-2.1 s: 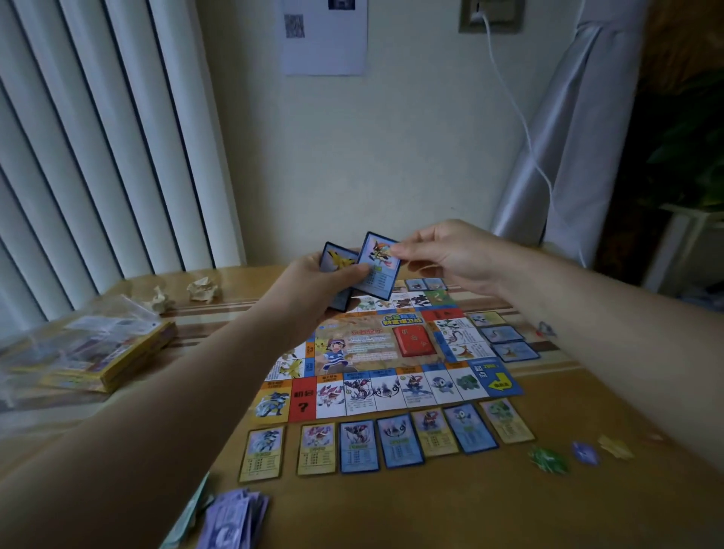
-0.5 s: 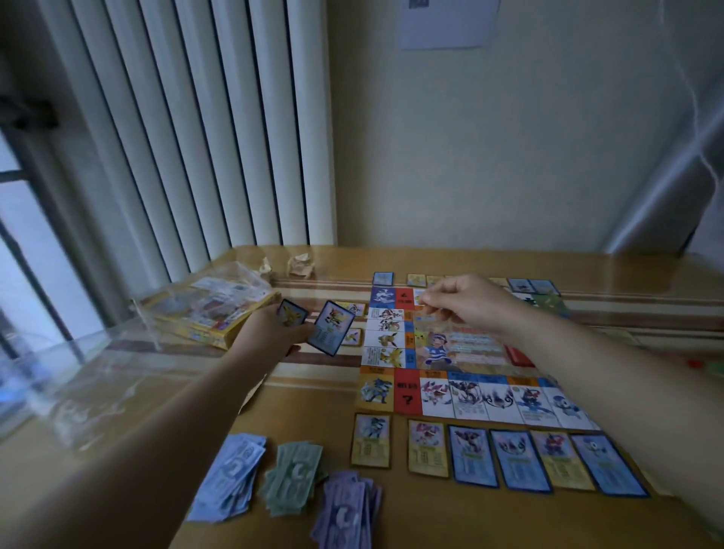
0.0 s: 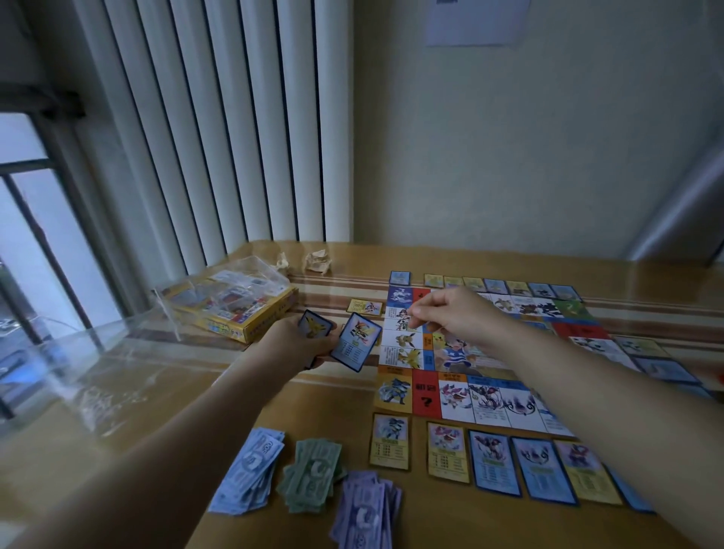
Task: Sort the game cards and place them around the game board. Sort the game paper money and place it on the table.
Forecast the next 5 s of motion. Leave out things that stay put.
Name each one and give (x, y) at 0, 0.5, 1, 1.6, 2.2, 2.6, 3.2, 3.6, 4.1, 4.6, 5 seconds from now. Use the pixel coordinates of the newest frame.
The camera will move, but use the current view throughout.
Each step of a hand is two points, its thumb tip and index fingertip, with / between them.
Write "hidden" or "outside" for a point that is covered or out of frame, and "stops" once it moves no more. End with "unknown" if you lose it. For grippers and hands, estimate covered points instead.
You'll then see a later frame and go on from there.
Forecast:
blue character card with multicolored creature: (355, 342) (368, 269) (374, 297) (360, 320) stops
blue Pikachu card: (315, 332) (324, 255) hidden hidden hidden hidden (342, 329) (375, 333) (341, 354) (349, 365) (353, 365)
left hand: (339, 340)/(329, 339) (351, 257)/(344, 256) (339, 332)/(360, 308) (338, 353)/(370, 334) (338, 354)/(369, 336) (340, 354)/(369, 337) (359, 321)/(370, 318) (361, 257)/(427, 312) (342, 345)/(334, 334) (351, 356)/(338, 340) (355, 352)/(342, 345)
right hand: (411, 308)/(406, 315) (380, 257)/(364, 238) (384, 287)/(380, 282) (368, 316)/(368, 310) (376, 300)/(364, 300) (383, 318)/(360, 319) (376, 279)/(358, 280) (374, 302)/(373, 304) (373, 333)/(376, 324) (419, 372)/(404, 368) (417, 376)/(402, 367)

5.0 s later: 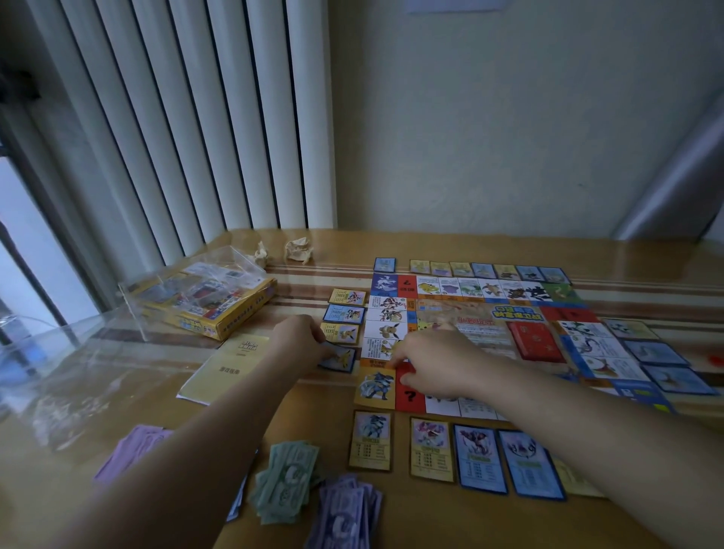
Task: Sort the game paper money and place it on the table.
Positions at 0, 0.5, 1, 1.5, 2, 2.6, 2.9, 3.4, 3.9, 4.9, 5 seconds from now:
stack of purple play money: (344, 515) (344, 515) (344, 515) (344, 515) (344, 515) (344, 515) (344, 515) (356, 514) (361, 509) (412, 451) (405, 448)
left hand: (336, 346)/(322, 338) (334, 343)/(323, 338) (331, 516)/(323, 504) outside/(323, 539) outside outside outside outside outside/(319, 547) (411, 440)/(413, 402) (410, 441)/(397, 394)
right hand: (400, 369)/(386, 359) (401, 367)/(385, 359) (336, 528)/(345, 472) (331, 536)/(353, 484) (333, 527)/(354, 492) (328, 538)/(348, 485) (328, 535)/(351, 494) (330, 539)/(352, 495) (335, 539)/(339, 503) (458, 523)/(471, 506) (452, 518)/(472, 510)

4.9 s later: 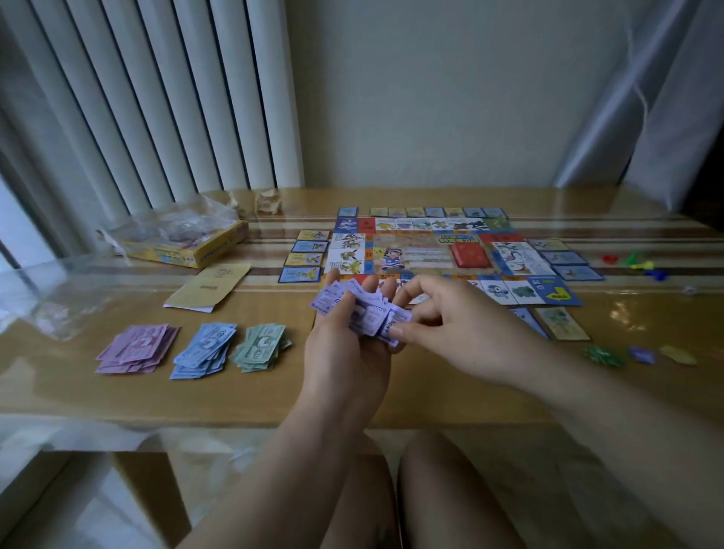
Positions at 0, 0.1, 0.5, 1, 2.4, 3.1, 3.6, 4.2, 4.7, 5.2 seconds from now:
stack of purple play money: (358, 310) (352, 307) (316, 308) (355, 335) (500, 203) (511, 214) (459, 194) (360, 191) (346, 194) (305, 184)
purple play banknote: hidden (378, 316) (399, 332) (433, 377) stops
purple play banknote: hidden hidden hidden hidden (575, 207) (587, 246) stops
purple play banknote: hidden hidden hidden hidden hidden hidden (470, 192) (423, 185) (420, 200) (420, 200)
left hand: (351, 287)/(353, 264) (350, 287)/(340, 257) (327, 293)/(315, 265) (349, 292)/(373, 286) (509, 198)/(520, 204) (510, 207)/(513, 204) (471, 199)/(471, 198) (363, 185)/(371, 183) (349, 191)/(356, 186) (321, 188)/(324, 182)
right hand: (380, 323)/(390, 312) (377, 323)/(391, 316) (404, 339)/(405, 329) (417, 346)/(415, 325) (573, 207)/(571, 211) (582, 239)/(592, 228) (468, 203)/(482, 209) (433, 183)/(426, 185) (428, 179)/(426, 177) (311, 181)/(320, 183)

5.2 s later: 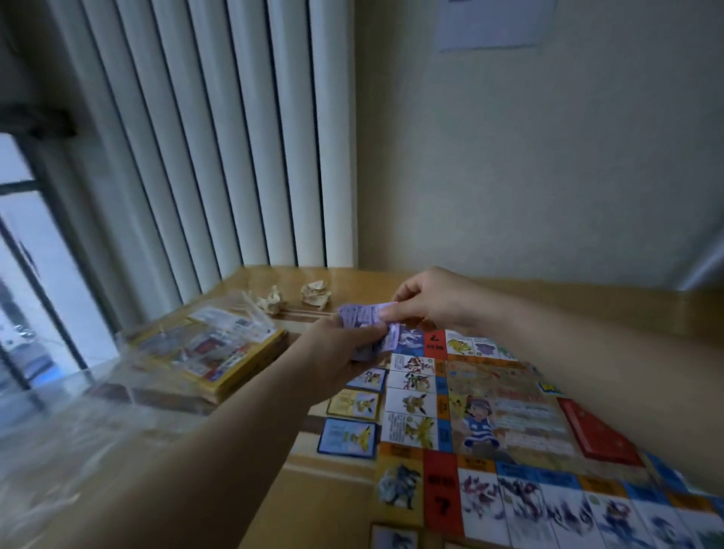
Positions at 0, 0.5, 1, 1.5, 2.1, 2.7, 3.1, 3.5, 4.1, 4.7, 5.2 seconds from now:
stack of purple play money: (368, 328) (207, 358) (222, 380) (314, 478) (222, 531) outside outside outside outside outside outside
purple play banknote: (384, 323) (315, 362) (302, 373) stops
stack of green play money: hidden outside outside outside outside outside outside outside outside outside (148, 474)
left hand: (387, 327)/(392, 319) (230, 326)/(240, 337) (230, 379)/(252, 349) (337, 469)/(354, 450) (248, 515)/(267, 452) outside outside outside outside/(320, 535) outside/(317, 529) (147, 522)/(194, 438)
right hand: (375, 318)/(386, 317) (311, 351)/(317, 351) (287, 322)/(299, 321) (310, 446)/(336, 454) (352, 483)/(347, 453) outside outside outside outside outside outside

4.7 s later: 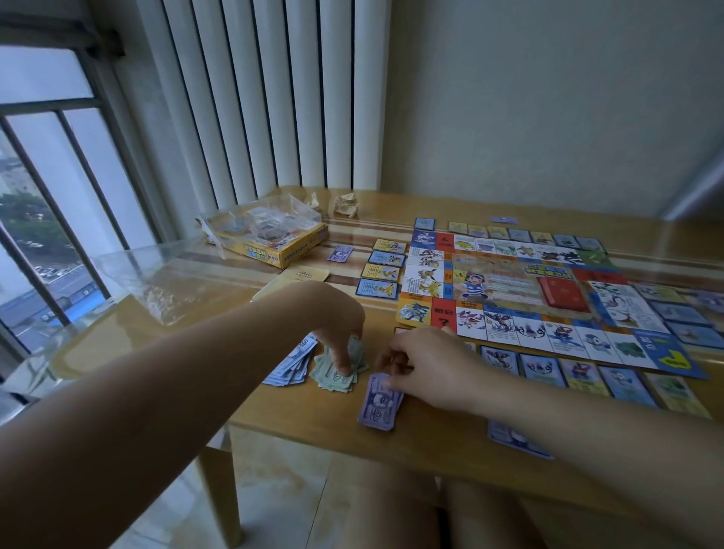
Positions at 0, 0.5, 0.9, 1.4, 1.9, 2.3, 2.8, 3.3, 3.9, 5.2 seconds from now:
stack of purple play money: (381, 401) (352, 366) (343, 366) stops
stack of green play money: (338, 366) (272, 250) (248, 254) (345, 291) (365, 305) (419, 335) (446, 325) (482, 359) (434, 368) (595, 256)
green play banknote: hidden hidden hidden hidden hidden hidden hidden (500, 347) (525, 432) hidden
left hand: (358, 369)/(359, 329) (292, 245)/(298, 234) (256, 250)/(265, 241) (344, 269)/(365, 269) (372, 271)/(393, 262) (448, 329)/(460, 322) (458, 313)/(477, 290) (498, 341)/(514, 341) (446, 360)/(460, 347) (614, 259)/(618, 254)
right hand: (374, 372)/(370, 362) (348, 345)/(348, 333) (336, 336)/(338, 324) (348, 285)/(338, 262) (371, 302)/(363, 272) (415, 382)/(362, 271) (432, 353)/(416, 259) (496, 359)/(510, 341) (520, 438)/(518, 411) (711, 294)/(717, 283)

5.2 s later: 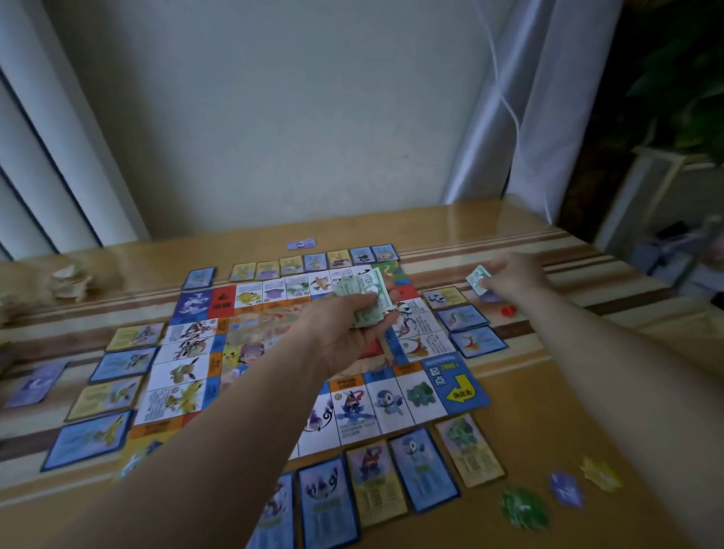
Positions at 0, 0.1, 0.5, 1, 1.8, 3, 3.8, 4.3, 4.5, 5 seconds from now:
stack of green play money: (363, 298) (364, 295) (348, 290) (249, 279) (149, 268) outside outside outside outside outside
green play banknote: hidden hidden hidden (310, 223) (295, 247) stops
green play banknote: hidden hidden hidden hidden hidden (34, 366) outside outside stops
left hand: (379, 299)/(382, 292) (381, 297)/(379, 291) (368, 293)/(365, 290) (255, 253)/(261, 259) (161, 262)/(172, 251) outside outside outside outside outside
right hand: (482, 286)/(484, 272) (482, 289)/(492, 278) (358, 254)/(370, 272) (320, 224)/(313, 223) (237, 211)/(240, 213) (18, 355)/(17, 346) outside outside outside outside

